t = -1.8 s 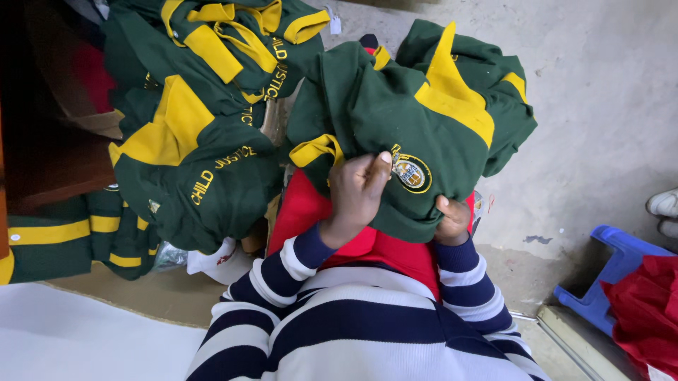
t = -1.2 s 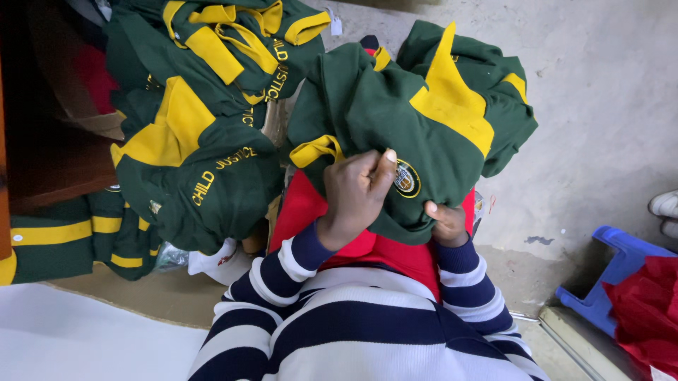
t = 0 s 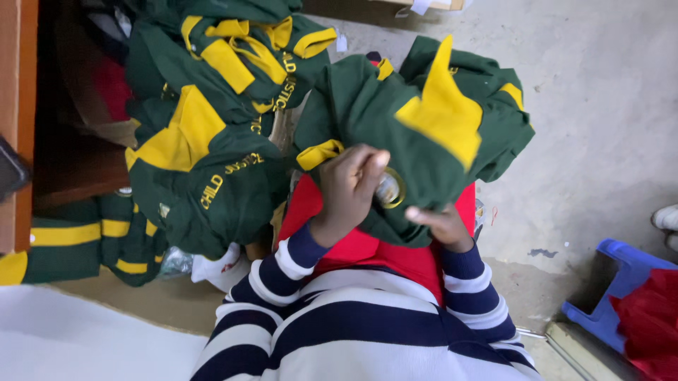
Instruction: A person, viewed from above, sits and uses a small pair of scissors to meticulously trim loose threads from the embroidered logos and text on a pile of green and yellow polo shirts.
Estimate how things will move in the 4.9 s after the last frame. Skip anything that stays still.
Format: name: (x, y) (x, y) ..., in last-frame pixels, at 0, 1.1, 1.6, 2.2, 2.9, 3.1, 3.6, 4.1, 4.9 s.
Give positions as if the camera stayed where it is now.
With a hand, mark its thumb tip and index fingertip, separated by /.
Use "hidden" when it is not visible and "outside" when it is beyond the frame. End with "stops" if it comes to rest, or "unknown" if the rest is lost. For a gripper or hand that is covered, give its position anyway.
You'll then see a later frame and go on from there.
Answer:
green and yellow polo shirt: (397, 143) (283, 134) (287, 135) (433, 152) (432, 159) (419, 153) (413, 165) (420, 177) (396, 150)
green and yellow polo shirt: (495, 106) (464, 116) (477, 139) (441, 127) stops
purple lighter: hidden (101, 189) (143, 201) (348, 256) (384, 207) (423, 245) (432, 289) (371, 150) (419, 266)
left hand: (385, 158)/(384, 172) (185, 170)/(141, 184) (215, 195)/(187, 190) (377, 250)/(374, 229) (389, 226)/(412, 200) (415, 261)/(445, 235) (428, 300)/(446, 294) (374, 157)/(374, 143) (414, 263)/(429, 267)
right hand: (413, 217)/(411, 185) (434, 158)/(424, 151) (395, 205)/(401, 213) (411, 197)/(406, 177) (483, 134)/(486, 133) (517, 148)/(524, 137) (443, 170)/(457, 172) (468, 166)/(472, 167) (482, 142)/(453, 128)

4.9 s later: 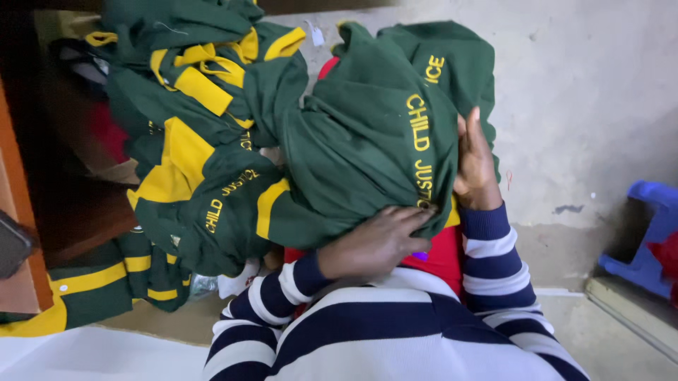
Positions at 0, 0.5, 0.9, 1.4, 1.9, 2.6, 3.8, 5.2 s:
green and yellow polo shirt: (366, 148) (335, 175) (222, 225) (187, 199) (184, 196) (209, 255) stops
green and yellow polo shirt: (458, 74) (458, 74) (458, 74) (458, 74) (458, 74) (458, 74) (458, 74) (440, 159)
green and yellow polo shirt: (196, 196) (196, 196) (196, 196) (196, 196) (196, 196) (196, 196) (178, 160) (301, 105)
purple lighter: (420, 255) (335, 188) (42, 308) (196, 179) (251, 142) (234, 236) (181, 155) (305, 148)
left hand: (414, 253)/(430, 254) (347, 185)/(347, 152) (110, 275)/(120, 267) (206, 187)/(193, 168) (254, 150)/(253, 142) (239, 249)/(238, 257) (197, 163)/(189, 149) (316, 154)/(319, 148)
right hand: (463, 116)/(433, 105) (403, 177)/(393, 166) (350, 195)/(341, 186) (343, 171)/(344, 167) (383, 167)/(400, 134) (387, 163)/(401, 136) (382, 162)/(399, 134) (345, 249)/(341, 228)

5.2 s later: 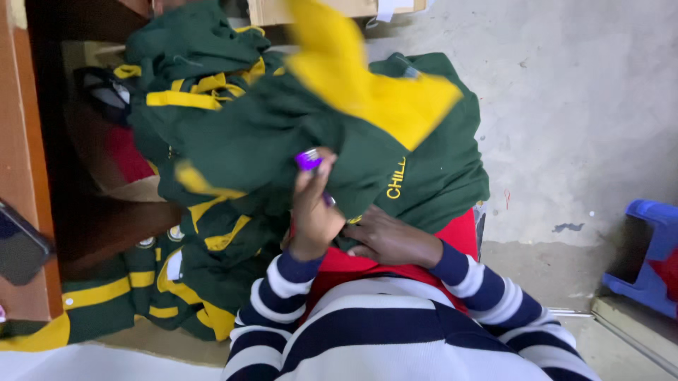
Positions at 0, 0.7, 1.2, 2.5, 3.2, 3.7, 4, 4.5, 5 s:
green and yellow polo shirt: (429, 164) (402, 154) (397, 154) (409, 152) (405, 164) (420, 154) stops
green and yellow polo shirt: (307, 127) (205, 159) (200, 143) stops
purple lighter: (310, 164) (110, 195) outside hidden (7, 270) hidden hidden hidden hidden
pink thread snips: outside outside (2, 280) (394, 186) (362, 189) (392, 204) (380, 207) (390, 209) (392, 209)
left hand: (320, 170)/(324, 165) (124, 188)/(117, 196) outside (401, 191)/(408, 187) (377, 197)/(382, 190) (403, 213)/(409, 185) (399, 213)/(404, 194) (401, 206)/(407, 191) (404, 207)/(409, 194)
right hand: (347, 261)/(343, 242) (380, 251)/(368, 227) (383, 235)/(376, 221) (428, 179)/(452, 185) (401, 207)/(401, 191) (419, 192)/(426, 189) (421, 191)/(428, 191) stops

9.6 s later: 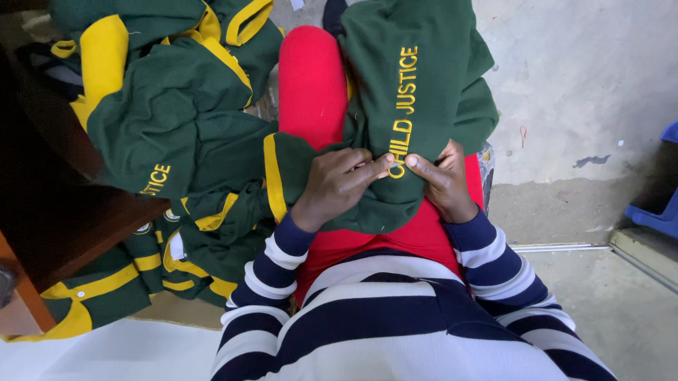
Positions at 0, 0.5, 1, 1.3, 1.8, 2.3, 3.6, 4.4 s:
pink thread snips: (373, 165) (395, 157) (397, 159) stops
left hand: (388, 176)/(392, 168) (397, 171)/(401, 152) (396, 171)/(404, 153) stops

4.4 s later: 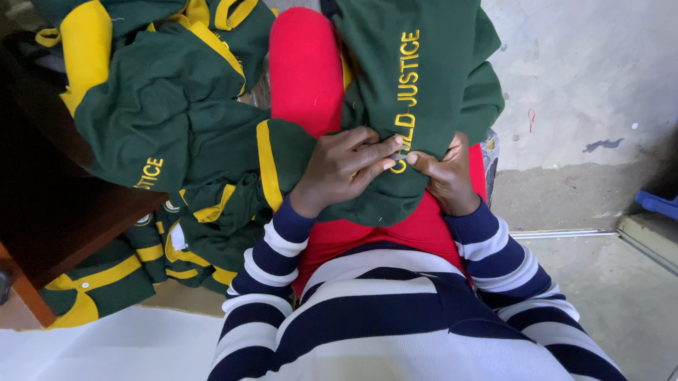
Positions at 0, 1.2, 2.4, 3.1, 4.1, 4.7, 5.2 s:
green and yellow polo shirt: (407, 103) (406, 103) (404, 103) (406, 101) (404, 101) (397, 131) (364, 170)
pink thread snips: (395, 156) (391, 152) (385, 141) (396, 141) (393, 136) (349, 164) (350, 282)
left hand: (394, 166)/(402, 151) (391, 163)/(396, 145) (388, 153)/(398, 144) (396, 149)/(400, 128) (394, 147)/(397, 134) (379, 188)/(369, 158) (358, 297)/(340, 294)
right hand: (403, 155)/(409, 147) (403, 155)/(410, 148) (403, 155)/(410, 147) (403, 149)/(412, 141) (402, 152)/(410, 146) (415, 211)/(422, 163) (383, 239)/(370, 222)

